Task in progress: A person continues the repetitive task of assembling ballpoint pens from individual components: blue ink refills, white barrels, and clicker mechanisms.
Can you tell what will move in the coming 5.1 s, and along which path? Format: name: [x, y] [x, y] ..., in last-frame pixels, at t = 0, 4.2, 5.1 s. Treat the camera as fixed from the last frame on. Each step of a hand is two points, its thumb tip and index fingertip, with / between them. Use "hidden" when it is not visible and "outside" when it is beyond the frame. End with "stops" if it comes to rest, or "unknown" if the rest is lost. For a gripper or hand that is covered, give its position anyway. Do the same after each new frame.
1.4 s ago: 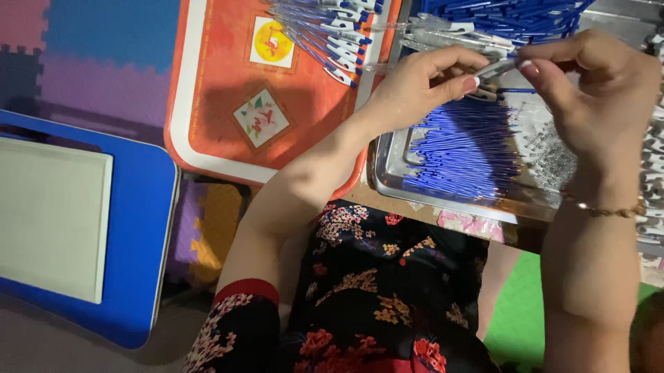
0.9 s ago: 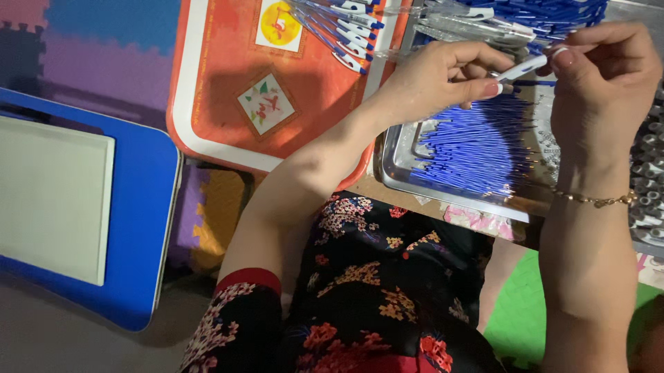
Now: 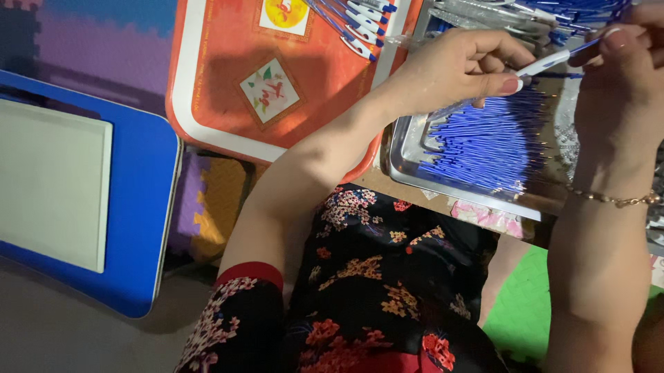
clear pen barrel with white clip: [537, 67] [543, 47] [552, 47]
left hand: [520, 86]/[533, 67] [522, 61]/[544, 34] [521, 69]/[550, 36]
right hand: [609, 34]/[624, 18] [588, 53]/[598, 50] [606, 48]/[636, 22]

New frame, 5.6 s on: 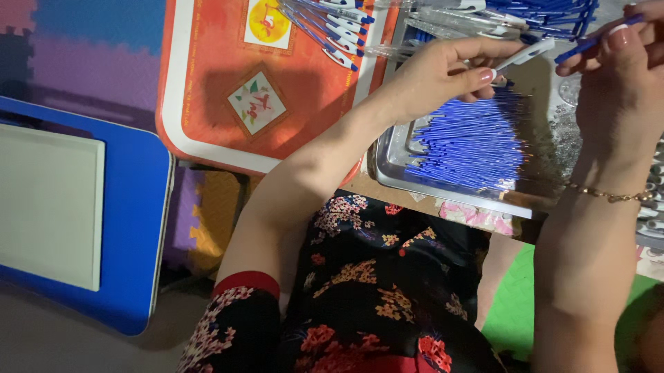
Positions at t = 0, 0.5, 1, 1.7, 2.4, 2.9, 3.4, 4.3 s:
blue clicker mechanism: [596, 40] [598, 35] [572, 38] hidden hidden hidden hidden hidden
left hand: [491, 77]/[519, 47] [494, 84]/[523, 57] [492, 82]/[521, 54] [497, 82]/[522, 53] [462, 22]/outside unknown
right hand: [611, 31]/[618, 19] [610, 31]/[618, 21] [587, 41]/[594, 28] [564, 42]/[568, 45] [585, 34]/[585, 21] [597, 13]/[588, 29] [632, 18]/[626, 15] [577, 34]/[584, 26]

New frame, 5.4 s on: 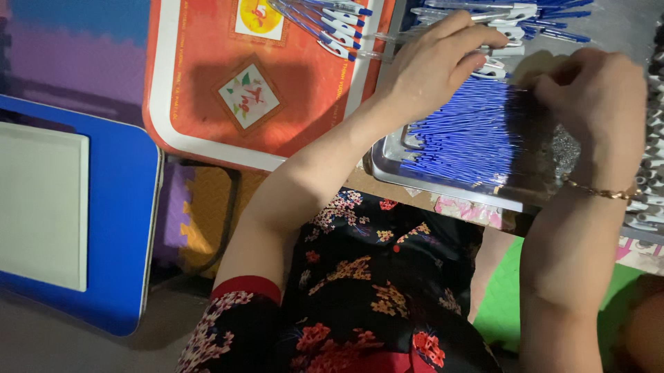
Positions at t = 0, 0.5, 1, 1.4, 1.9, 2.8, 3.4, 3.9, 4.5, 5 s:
clear pen barrel with white clip: [486, 68] [486, 69] [518, 61] [521, 58] [528, 60] [498, 5] [521, 58] [522, 59] [518, 48] [519, 52]
thin blue ink refill: hidden hidden hidden hidden hidden hidden [602, 29] [574, 43] hidden hidden
left hand: [481, 54]/[499, 42] [481, 54]/[502, 39] [500, 59]/[526, 46] [502, 62]/[527, 45] [512, 78]/[534, 49] [483, 20]/outside [500, 68]/[523, 51] [497, 70]/[519, 50] [496, 60]/[518, 42] [496, 65]/[518, 43]
right hand: [538, 83]/[557, 87] [550, 71]/[570, 74] [580, 34]/[591, 32] [564, 37]/[582, 34] [565, 38]/[567, 33] [473, 103]/[479, 100] [655, 21]/[634, 25] [622, 18]/[616, 26] [587, 43]/[576, 8] [600, 33]/[610, 2]

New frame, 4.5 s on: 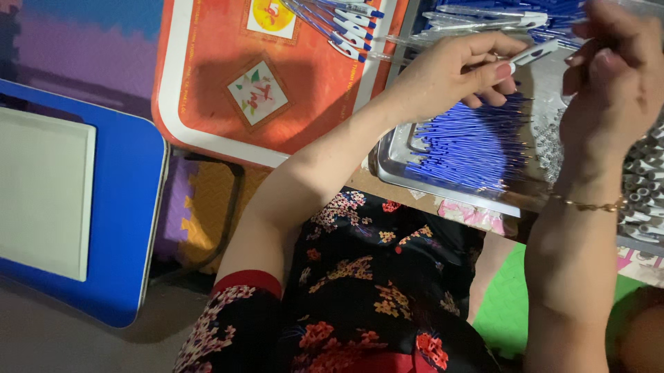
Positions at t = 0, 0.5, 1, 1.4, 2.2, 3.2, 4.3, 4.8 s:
clear pen barrel with white clip: [527, 56] [528, 60] [533, 66] [533, 66] [530, 64] [544, 63] [530, 64] hidden
left hand: [505, 67]/[527, 50] [505, 72]/[527, 50] [508, 76]/[531, 60] [508, 77]/[530, 61] [507, 74]/[530, 58] [504, 99]/[547, 48] [511, 73]/[536, 51] unknown
right hand: [595, 53]/[586, 19] [609, 44]/[620, 14] [633, 38]/[638, 32] [626, 43]/[638, 30] [619, 42]/[610, 46] [601, 39]/[596, 41] [578, 38]/[579, 46] [653, 27]/[627, 23]

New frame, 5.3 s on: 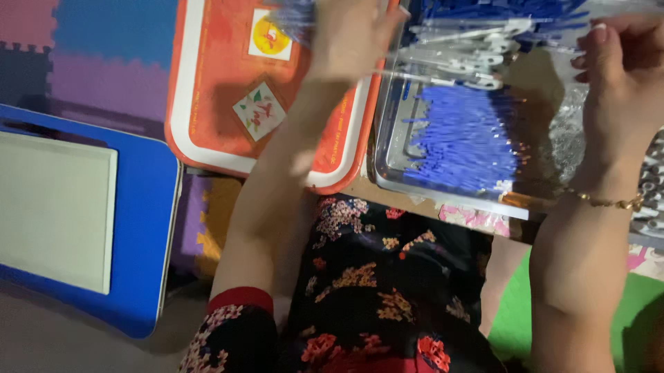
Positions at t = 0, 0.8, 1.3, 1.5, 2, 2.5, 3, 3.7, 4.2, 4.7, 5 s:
clear pen barrel with white clip: hidden [467, 66] [471, 48] [483, 67] [482, 73] [485, 76] [487, 79] [483, 77] [486, 77] stops
thin blue ink refill: hidden hidden [533, 73] [588, 36] [618, 60] [601, 72] [645, 67] [610, 64] [583, 62] [554, 59] [562, 60]
left hand: [419, 27]/[424, 12] [452, 69]/[453, 60] [459, 58]/[473, 37] [466, 74]/[489, 55] [466, 81]/[490, 63] [469, 85]/[491, 66] [472, 88]/[495, 70] [471, 85]/[492, 66] [466, 83]/[495, 65] [467, 85]/[496, 70] [467, 85]/[498, 71]
right hand: [608, 19]/[608, 26] [482, 114]/[486, 106] [532, 70]/[542, 48] [598, 37]/[601, 19] [606, 71]/[595, 67] [572, 102]/[590, 89] [574, 77]/[595, 69] [505, 58]/[515, 62] [659, 34]/[612, 23] [632, 34]/[588, 30] [616, 39]/[569, 31]

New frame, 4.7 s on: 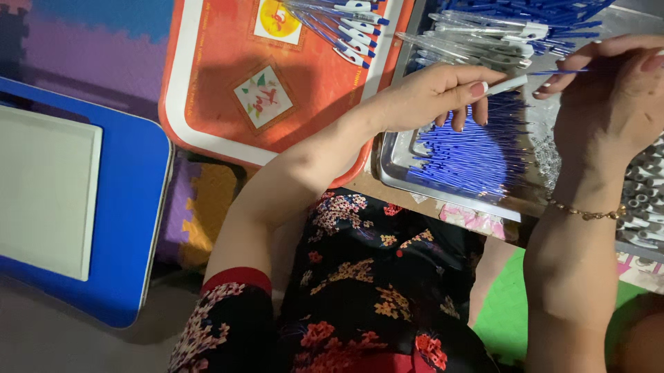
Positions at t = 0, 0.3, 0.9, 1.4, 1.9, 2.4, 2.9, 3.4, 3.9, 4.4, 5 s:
clear pen barrel with white clip: [501, 87] [502, 87] [494, 53] [476, 22] [489, 46] [488, 49] [492, 46] [491, 53] [500, 77] stops
blue clicker mechanism: hidden hidden hidden hidden [558, 45] [538, 49] [498, 71] [536, 62] [581, 53] [560, 59] [525, 68]
clear pen barrel with white clip: hidden hidden hidden hidden hidden [498, 19] [499, 27] [496, 29] [484, 35] stops
left hand: [481, 90]/[510, 78] [482, 90]/[512, 79] [475, 62]/[509, 46] [459, 31]/[491, 13] [469, 57]/[498, 38] [469, 58]/[498, 39] [483, 63]/[505, 39] [485, 71]/[499, 41] [487, 94]/[507, 66] [487, 95]/[508, 73] [482, 92]/[502, 75]
right hand: [650, 53]/[604, 46] [635, 57]/[586, 45] [552, 54]/[552, 62] [588, 53]/[602, 11] [568, 56]/[568, 50] [548, 58]/[556, 66] [503, 82]/[510, 89] [481, 80]/[517, 52] [598, 51]/[613, 38] [571, 56]/[584, 43] [536, 58]/[547, 65]

